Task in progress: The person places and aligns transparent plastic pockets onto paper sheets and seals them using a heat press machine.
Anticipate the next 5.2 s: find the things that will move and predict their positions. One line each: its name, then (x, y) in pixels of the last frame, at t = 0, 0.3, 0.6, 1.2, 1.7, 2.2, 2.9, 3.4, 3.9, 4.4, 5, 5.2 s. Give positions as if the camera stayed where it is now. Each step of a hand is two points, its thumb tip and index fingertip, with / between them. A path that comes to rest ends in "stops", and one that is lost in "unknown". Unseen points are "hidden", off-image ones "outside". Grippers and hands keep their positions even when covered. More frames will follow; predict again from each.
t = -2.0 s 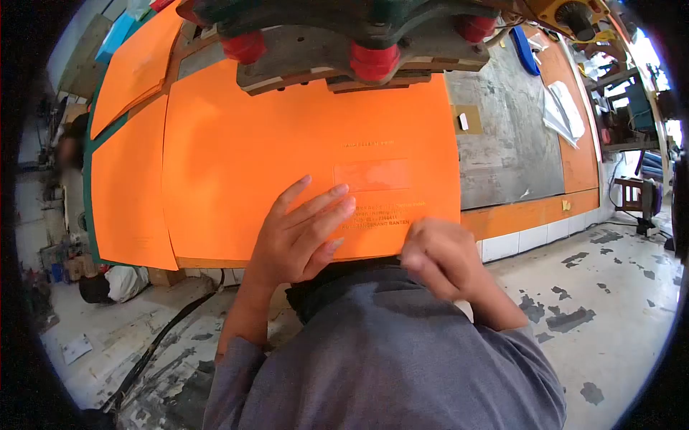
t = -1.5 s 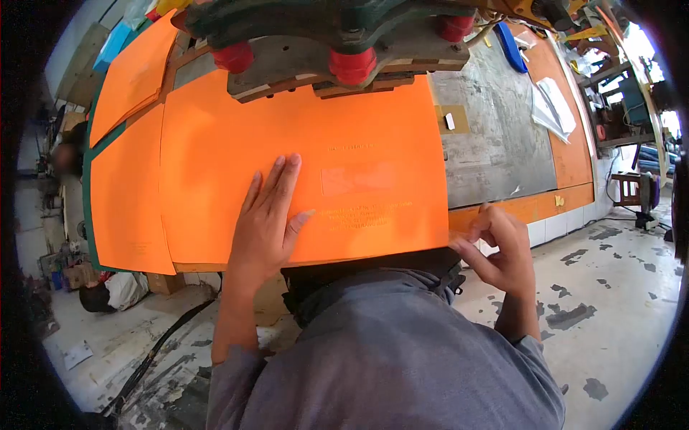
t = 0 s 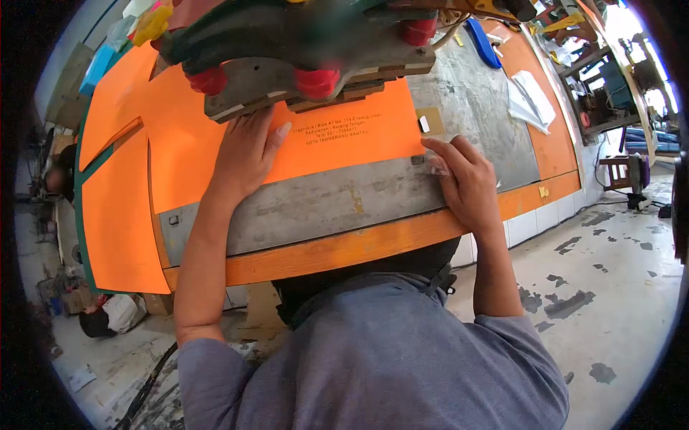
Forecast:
orange printed paper sheet: (274, 124) (273, 125) (270, 127) (254, 130) (255, 127) (254, 127) (249, 127) (248, 129) (245, 125) stops
small clear plastic scrap: (436, 164) (438, 166) (436, 166) (437, 167) (436, 170) (434, 171) (435, 171) (436, 170) (435, 169) (437, 170) (462, 218) (452, 254)
left hand: (285, 127)/(274, 96) (286, 128)/(275, 98) (285, 127)/(274, 99) (285, 133)/(271, 123) (286, 134)/(273, 109) (286, 134)/(273, 111) (286, 134)/(273, 108) (286, 133)/(271, 105) (289, 134)/(276, 106) (286, 137)/(268, 103) (312, 196)/(288, 154) (310, 199)/(285, 157)
right hand: (432, 163)/(430, 144) (434, 162)/(429, 144) (431, 161)/(426, 146) (429, 157)/(424, 143) (427, 161)/(422, 144) (425, 160)/(421, 144) (423, 158)/(418, 145) (425, 158)/(421, 146) (426, 156)/(421, 144) (430, 157)/(424, 146) (449, 196)/(454, 202) (442, 229)/(445, 226)

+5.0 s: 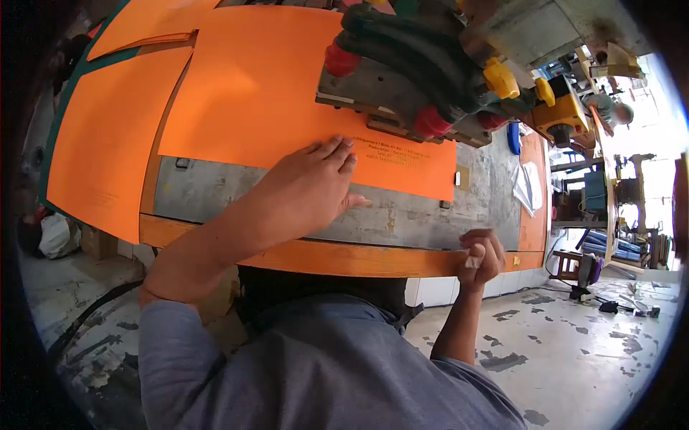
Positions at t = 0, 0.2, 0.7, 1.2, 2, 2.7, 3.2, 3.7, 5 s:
small clear plastic scrap: (473, 261) (463, 286) (455, 304) (453, 306) (429, 194) stops
left hand: (358, 202)/(345, 154) (355, 205)/(341, 155) (358, 204)/(341, 155) (358, 206)/(342, 157) (362, 185)/(365, 131) (361, 184)/(366, 132) (357, 185)/(366, 133) (364, 181)/(369, 124) (362, 176)/(369, 123)
right hand: (474, 241)/(465, 247) (469, 264)/(456, 264) (460, 279)/(449, 276) (454, 278)/(448, 276) (429, 192)/(429, 160) stops

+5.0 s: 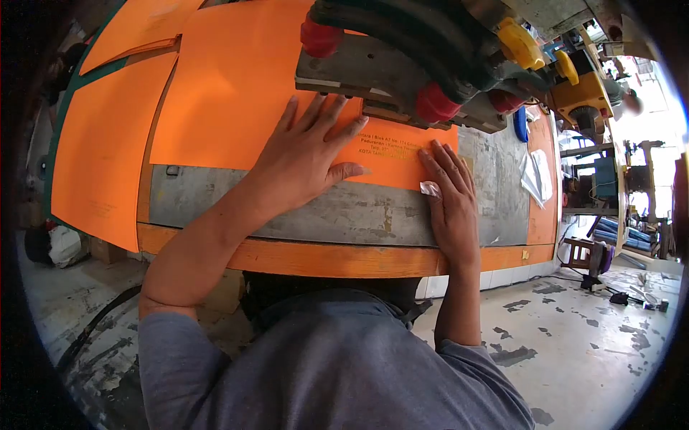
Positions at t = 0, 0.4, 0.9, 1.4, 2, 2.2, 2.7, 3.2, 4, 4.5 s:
small clear plastic scrap: (431, 188) (431, 189) (432, 197) (454, 240) (451, 237) (451, 238) (455, 239) stops
left hand: (355, 172)/(360, 115) (345, 161)/(341, 103) (342, 177)/(341, 103) (341, 188)/(342, 102) (341, 185)/(341, 103) (341, 183)/(338, 103) (332, 183)/(339, 150) (328, 188)/(337, 181) (328, 186)/(340, 178) (330, 182)/(349, 170)
right hand: (429, 182)/(426, 151) (430, 183)/(427, 152) (434, 187)/(431, 167) (443, 215)/(454, 224) (443, 216)/(453, 223) (444, 216)/(453, 223) (446, 215)/(455, 223) stops

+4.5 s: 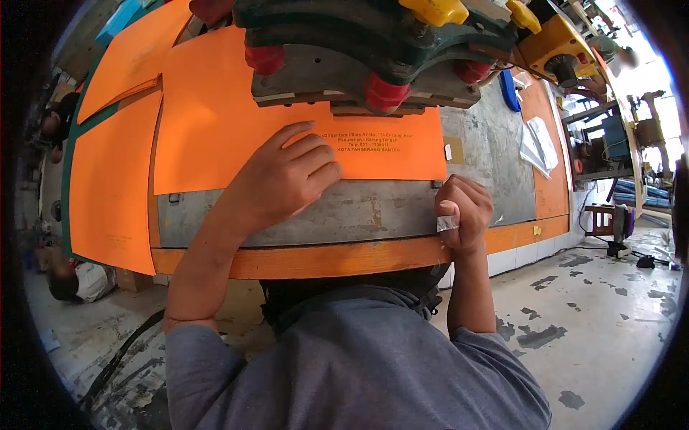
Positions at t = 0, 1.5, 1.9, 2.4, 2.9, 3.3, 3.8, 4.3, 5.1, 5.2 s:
orange printed paper sheet: (290, 114) (291, 118) (295, 132) (298, 149) stops
transparent plastic pocket: hidden hidden (364, 142) (366, 165) stops
small clear plastic scrap: (448, 223) (451, 226) (496, 239) (458, 201) (406, 189) (403, 189) (418, 202) (421, 219) stops
left hand: (313, 186)/(327, 172) (303, 160)/(315, 147) (306, 204)/(302, 195) (338, 212)/(339, 159) (347, 201)/(350, 145) (341, 193)/(334, 151) (330, 194)/(319, 164) (331, 209)/(327, 182) (347, 202)/(350, 146) (346, 201)/(350, 146)
right hand: (434, 199)/(446, 207) (439, 202)/(452, 210) (501, 211)/(472, 214) (449, 176)/(442, 183) (401, 188)/(400, 150) (403, 188)/(400, 152) (401, 191)/(404, 174) (399, 203)/(414, 197) (404, 199)/(418, 197) (405, 199)/(418, 197)

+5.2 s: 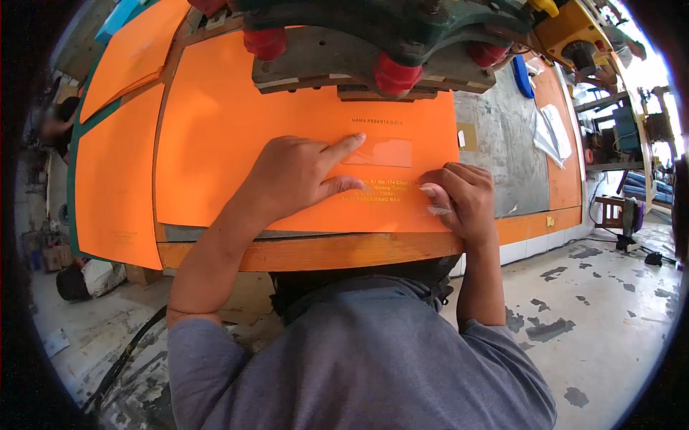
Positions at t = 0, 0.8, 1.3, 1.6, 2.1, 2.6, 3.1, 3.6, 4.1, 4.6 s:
small clear plastic scrap: (438, 211) (437, 207) (459, 212) (493, 269) hidden hidden hidden hidden hidden hidden
left hand: (355, 190)/(359, 133) (352, 179)/(348, 137) (349, 170)/(343, 133) (340, 166)/(338, 136) (352, 180)/(361, 152) (346, 174)/(355, 137) (342, 166)/(343, 139) (339, 162)/(344, 136) (339, 162)/(343, 138) (344, 182)/(347, 163)
right hand: (417, 188)/(431, 186) (414, 185)/(420, 170) (446, 182)/(444, 168) (496, 272)/(489, 254) (463, 217)/(461, 203) (371, 174)/(369, 137) (400, 171)/(398, 142) (423, 169)/(418, 142) (423, 188)/(414, 159) (419, 200)/(419, 189)

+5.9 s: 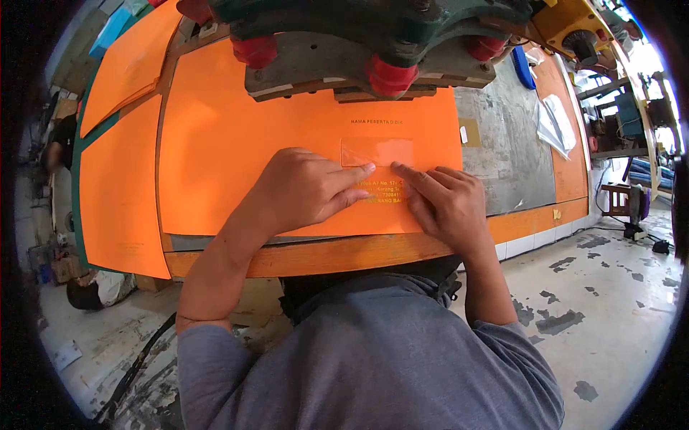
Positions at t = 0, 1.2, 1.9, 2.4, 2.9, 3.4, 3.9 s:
orange printed paper sheet: (303, 140) (303, 140) (303, 140) (303, 140) (307, 137) (163, 129) (79, 125)
transparent plastic pocket: (377, 152) (377, 151) (377, 152) (377, 152) (378, 153) (205, 154) hidden
left hand: (358, 197)/(364, 171) (340, 171)/(345, 142) (340, 167)/(334, 155) (182, 135)/(168, 142) (185, 127)/(164, 143) (70, 151)/(65, 149) unknown
right hand: (412, 193)/(398, 165) (412, 190)/(402, 163) (434, 180)/(430, 163) (477, 179)/(467, 166) (511, 182)/(507, 172) (507, 181)/(502, 171) (506, 176)/(500, 166)

